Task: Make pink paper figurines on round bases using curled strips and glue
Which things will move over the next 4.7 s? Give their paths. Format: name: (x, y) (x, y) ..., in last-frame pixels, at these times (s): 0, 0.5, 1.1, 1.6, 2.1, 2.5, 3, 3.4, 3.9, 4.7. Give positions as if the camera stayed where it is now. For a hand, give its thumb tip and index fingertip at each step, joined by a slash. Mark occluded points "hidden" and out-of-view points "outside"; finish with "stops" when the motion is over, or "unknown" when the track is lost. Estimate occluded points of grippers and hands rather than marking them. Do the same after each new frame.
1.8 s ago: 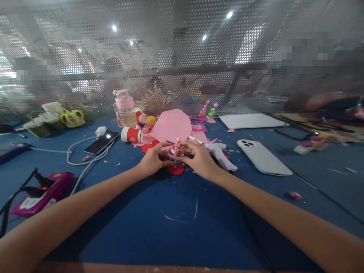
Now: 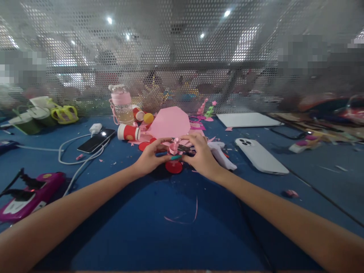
white hot glue gun: (218, 151) (218, 151) (215, 148) (217, 143) (220, 126) (217, 132) (221, 137) (223, 143) (213, 152) (213, 152)
right hand: (177, 154)/(178, 140) (186, 152)/(195, 130) (203, 160)/(216, 155) (217, 147)/(221, 155) (220, 131)/(214, 137) (219, 133)/(207, 141) (213, 141)/(209, 146) (214, 154)/(213, 153) (205, 164)/(206, 166) (203, 164)/(205, 162)

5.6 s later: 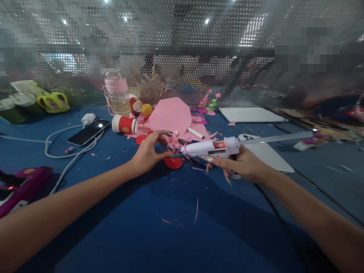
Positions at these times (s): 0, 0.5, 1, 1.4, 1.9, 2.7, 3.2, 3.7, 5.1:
white hot glue gun: (217, 149) (225, 145) (224, 138) (220, 147) (231, 149) stops
left hand: (173, 154)/(170, 134) (173, 153)/(171, 135) (172, 155)/(172, 137) (172, 154)/(172, 137) (172, 153)/(172, 137) (173, 153)/(172, 136) (173, 158)/(170, 135) (169, 168)/(170, 146) (186, 176)/(181, 149)
right hand: (206, 161)/(206, 160) (212, 159)/(210, 155) (212, 144)/(223, 146) (208, 149)/(232, 138) (220, 161)/(188, 133) (213, 154)/(182, 144) (201, 153)/(195, 137) (197, 154)/(201, 140) (200, 152)/(205, 145)

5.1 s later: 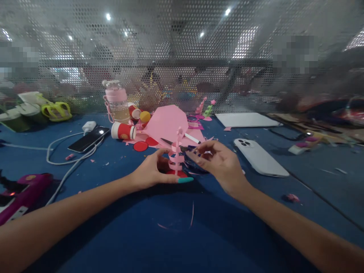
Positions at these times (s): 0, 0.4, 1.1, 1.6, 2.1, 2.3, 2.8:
pink spiral paper figurine on red base: (177, 157) (179, 163) (180, 165) (175, 152) (161, 142) (161, 144) (170, 156)
left hand: (182, 181)/(177, 154) (183, 188)/(180, 155) (184, 190)/(181, 157) (182, 176)/(177, 151) (170, 160)/(162, 143) (170, 161)/(162, 144) (172, 179)/(170, 148)
right hand: (194, 157)/(199, 151) (179, 171)/(184, 160) (180, 163)/(181, 166) (195, 151)/(188, 145) (201, 150)/(206, 164) (206, 146)/(201, 170) (178, 159)/(179, 177)

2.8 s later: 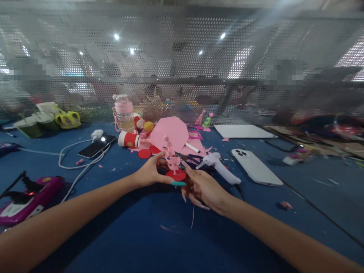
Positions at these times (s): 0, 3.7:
pink spiral paper figurine on red base: (173, 162) (197, 122)
left hand: (175, 183)/(173, 155) (174, 162)/(176, 165)
right hand: (181, 165)/(182, 182) (192, 117)/(195, 125)

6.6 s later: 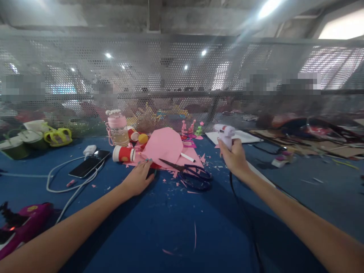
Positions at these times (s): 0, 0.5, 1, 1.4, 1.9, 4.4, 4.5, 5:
red and white paper cup: (123, 155) (123, 155) (123, 155) (123, 155) (125, 156) hidden (114, 150) (109, 154)
left hand: (152, 174)/(152, 162) (154, 176)/(153, 161) (154, 178)/(149, 159) (153, 178)/(148, 159) (134, 157)/(128, 143) unknown

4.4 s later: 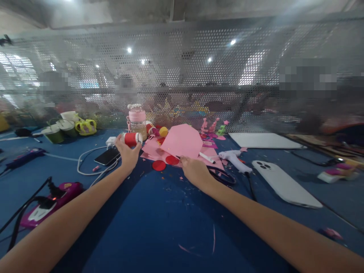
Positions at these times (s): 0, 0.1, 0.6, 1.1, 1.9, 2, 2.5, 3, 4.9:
pink spiral paper figurine on magenta base: (152, 136) (152, 136) (152, 136) (152, 136) (152, 136) (152, 136) (150, 133) (188, 133) (211, 134)
right hand: (185, 162)/(182, 161) (185, 162)/(181, 162) (188, 163)/(185, 163) (183, 161)/(183, 163) (168, 142)/(169, 141) (160, 138)/(160, 137) (151, 133)/(152, 130) (183, 137)/(183, 134) (212, 129)/(210, 130)

